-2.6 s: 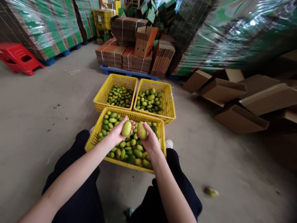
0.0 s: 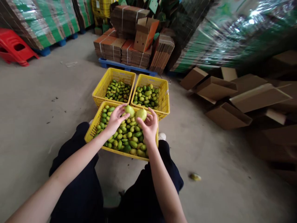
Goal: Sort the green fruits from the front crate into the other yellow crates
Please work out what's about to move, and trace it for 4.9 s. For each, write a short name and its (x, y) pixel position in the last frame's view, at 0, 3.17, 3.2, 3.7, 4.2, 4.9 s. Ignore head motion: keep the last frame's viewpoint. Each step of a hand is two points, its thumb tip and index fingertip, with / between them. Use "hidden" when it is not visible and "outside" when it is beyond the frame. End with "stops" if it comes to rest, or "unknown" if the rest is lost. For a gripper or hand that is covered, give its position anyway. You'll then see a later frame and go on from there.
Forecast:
left hand: (129, 115)/(126, 106) (110, 140)/(110, 143) (110, 140)/(110, 143) (112, 141)/(111, 145) (112, 142)/(111, 144) (129, 129)/(127, 127)
right hand: (138, 119)/(145, 111) (139, 125)/(138, 125) (136, 125)/(135, 125) (120, 131)/(123, 126) (120, 139)/(120, 136) (132, 131)/(134, 129)

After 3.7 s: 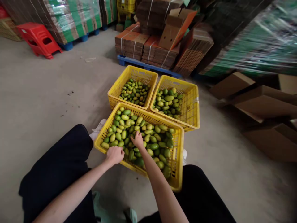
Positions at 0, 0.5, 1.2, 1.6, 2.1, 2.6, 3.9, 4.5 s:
plump yellow fruit: hidden hidden hidden hidden (139, 137) (143, 137) (155, 148) (155, 150)
oval green fruit: hidden hidden hidden hidden hidden (157, 157) (168, 150) (174, 158)
left hand: (122, 150)/(120, 154) (122, 152)/(121, 153) (142, 138)/(140, 135) unknown
right hand: (131, 138)/(135, 133) (131, 148)/(132, 146) (151, 146)/(152, 143) (154, 155)/(153, 151) (155, 162)/(151, 157) (150, 159)/(150, 155) (166, 153)/(165, 140) (171, 162)/(171, 145)

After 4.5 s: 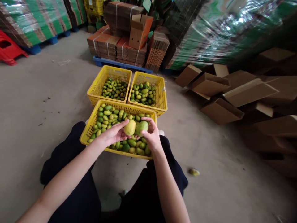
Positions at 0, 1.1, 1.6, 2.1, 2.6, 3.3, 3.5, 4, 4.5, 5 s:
plump yellow fruit: (130, 128) (120, 131) (138, 128) (136, 127) (136, 127) (136, 127) (132, 126) (135, 129) (133, 130) (133, 127)
oval green fruit: (142, 128) hidden (123, 128) (125, 123) (125, 122) (120, 124) (118, 122) (120, 123) (118, 123) (118, 123)
left hand: (130, 120)/(133, 126) (119, 121)/(121, 120) (121, 123)/(125, 121) (131, 129)/(128, 119) (130, 126)/(128, 116) (118, 116)/(127, 113) (121, 118)/(121, 117) (119, 117)/(125, 117) (118, 113)/(123, 120) (116, 117)/(120, 117)
right hand: (138, 129)/(141, 121) (116, 134)/(122, 122) (129, 129)/(140, 120) (134, 129)/(136, 120) (129, 131)/(136, 122) (141, 118)/(134, 117) (133, 124)/(132, 121) (133, 124)/(134, 124) (134, 121)/(131, 124) (135, 123)/(131, 125)

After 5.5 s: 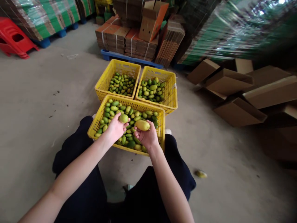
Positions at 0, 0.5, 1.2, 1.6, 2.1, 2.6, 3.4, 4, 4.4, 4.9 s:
plump yellow fruit: (142, 125) (146, 119) (152, 121) (152, 126) (143, 129) (145, 127) (143, 126) (141, 125) (144, 125) (145, 120)
oval green fruit: (123, 118) (135, 118) (127, 116) (124, 117) (129, 121) (126, 122) (126, 121) (125, 120) (124, 122) (129, 114)
left hand: (121, 113)/(126, 116) (137, 123)/(134, 115) (127, 108)/(134, 110) (127, 108)/(130, 110) (132, 112)/(133, 115) (129, 113)/(130, 110) (125, 113)/(129, 108) (123, 112)/(125, 110) (123, 115)/(126, 112) (126, 111)/(131, 109)
right hand: (146, 119)/(138, 124) (140, 123)/(147, 113) (156, 117)/(152, 116) (156, 115)/(149, 118) (141, 120)/(142, 122) (149, 119)/(146, 118) (147, 121)/(145, 117) (145, 118)/(142, 117) (147, 120)/(144, 117) (148, 118)/(143, 115)

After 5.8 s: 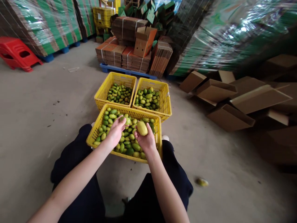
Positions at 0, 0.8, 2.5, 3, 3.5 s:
plump yellow fruit: (142, 128) (140, 127) (151, 145) (135, 187) (145, 90)
oval green fruit: (122, 120) (132, 123) (115, 87) hidden hidden
left hand: (126, 118)/(125, 116) (134, 130)/(135, 120) (106, 97)/(108, 98) (106, 143)/(106, 146) (106, 142)/(106, 141)
right hand: (145, 122)/(139, 122) (133, 133)/(143, 124) (150, 134)/(148, 138) (126, 178)/(130, 168) (148, 124)/(149, 122)

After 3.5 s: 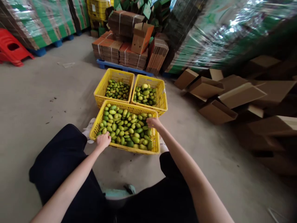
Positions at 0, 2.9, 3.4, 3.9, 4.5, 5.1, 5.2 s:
olive-green fruit: hidden (155, 123) (152, 122) (153, 124) (147, 121) (145, 118) (143, 118)
large dark-green fruit with pale tip: hidden hidden hidden hidden (127, 115) (132, 117) (133, 118)
left hand: (108, 136)/(108, 135) (125, 129)/(123, 127) unknown
right hand: (148, 118)/(149, 116) (154, 120)/(152, 121) (151, 120)/(151, 122) (151, 120)/(151, 122) (149, 120)/(146, 119) (140, 121)/(147, 115) (139, 122)/(145, 116)

